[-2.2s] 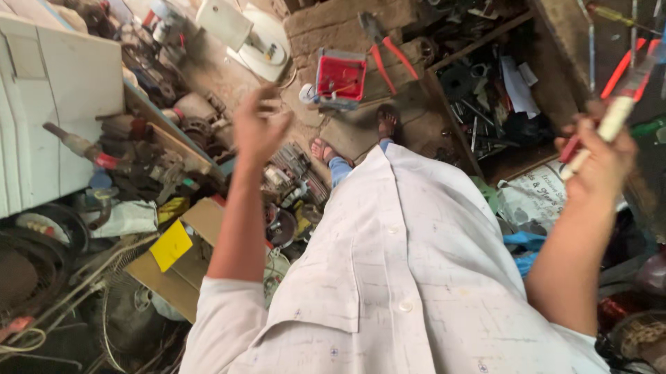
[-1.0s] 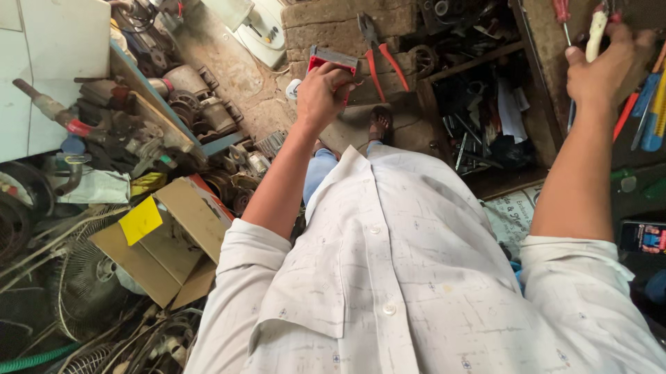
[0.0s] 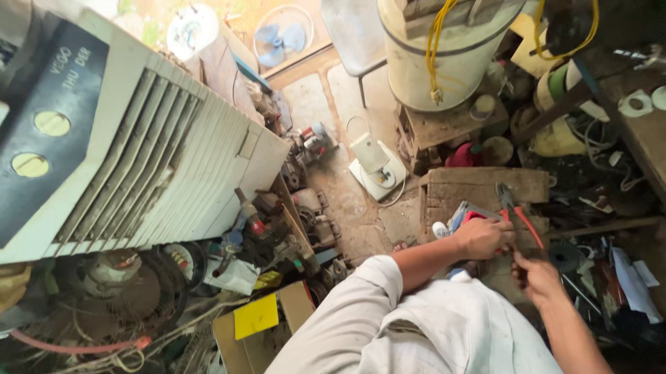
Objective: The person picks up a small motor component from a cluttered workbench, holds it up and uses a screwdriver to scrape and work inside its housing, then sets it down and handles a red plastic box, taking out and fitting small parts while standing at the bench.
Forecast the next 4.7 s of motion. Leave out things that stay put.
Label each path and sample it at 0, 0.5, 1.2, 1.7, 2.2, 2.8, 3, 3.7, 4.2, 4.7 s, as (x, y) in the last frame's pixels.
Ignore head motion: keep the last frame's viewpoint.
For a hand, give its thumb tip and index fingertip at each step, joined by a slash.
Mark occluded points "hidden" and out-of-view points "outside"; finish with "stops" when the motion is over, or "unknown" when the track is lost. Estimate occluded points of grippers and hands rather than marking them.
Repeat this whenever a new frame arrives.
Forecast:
thin yellow and red wire leads: hidden hidden (459, 249) (494, 258) (491, 261) (500, 255) (502, 252) stops
left hand: (499, 249)/(520, 240) (497, 250)/(506, 241) (447, 251)/(452, 230) (474, 262)/(482, 241) (491, 274)/(496, 256) (495, 260)/(500, 254) (498, 262)/(502, 256) (501, 264)/(502, 256) (505, 262)/(505, 254) (506, 260)/(506, 250)
right hand: (507, 246)/(512, 252) (511, 251)/(515, 251) (460, 256)/(472, 252) (498, 263)/(502, 260) (496, 263)/(498, 261) (503, 260)/(509, 261) (505, 250)/(508, 261) (507, 257)/(512, 264) (510, 254)/(519, 267) (514, 254)/(520, 261)

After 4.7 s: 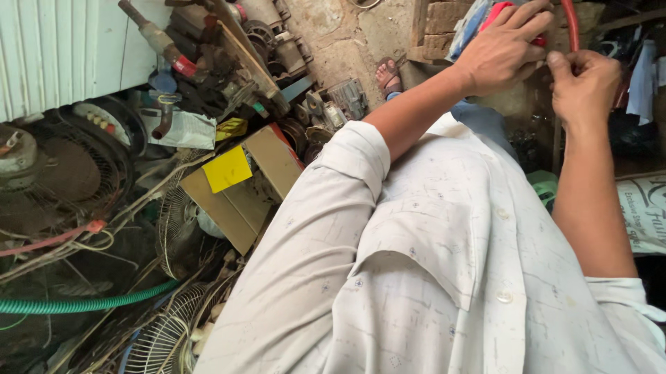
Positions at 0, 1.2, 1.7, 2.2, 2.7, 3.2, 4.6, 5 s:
thin yellow and red wire leads: (545, 54) (544, 59) (546, 56) (537, 57) (539, 55) (537, 61) (503, 74) (502, 78)
left hand: (548, 69)/(551, 54) (540, 75)/(535, 68) (538, 73)/(530, 67) (534, 69)/(535, 59) (533, 72)/(534, 64) (531, 74)/(531, 64) (489, 93)/(494, 85) (490, 107)/(488, 100)
right hand: (550, 57)/(554, 68) (547, 67)/(545, 71) (552, 56)/(539, 72) (539, 62)/(538, 69) (540, 58)/(534, 71) (534, 64)/(539, 64) (502, 82)/(499, 85) (498, 85)/(491, 98)

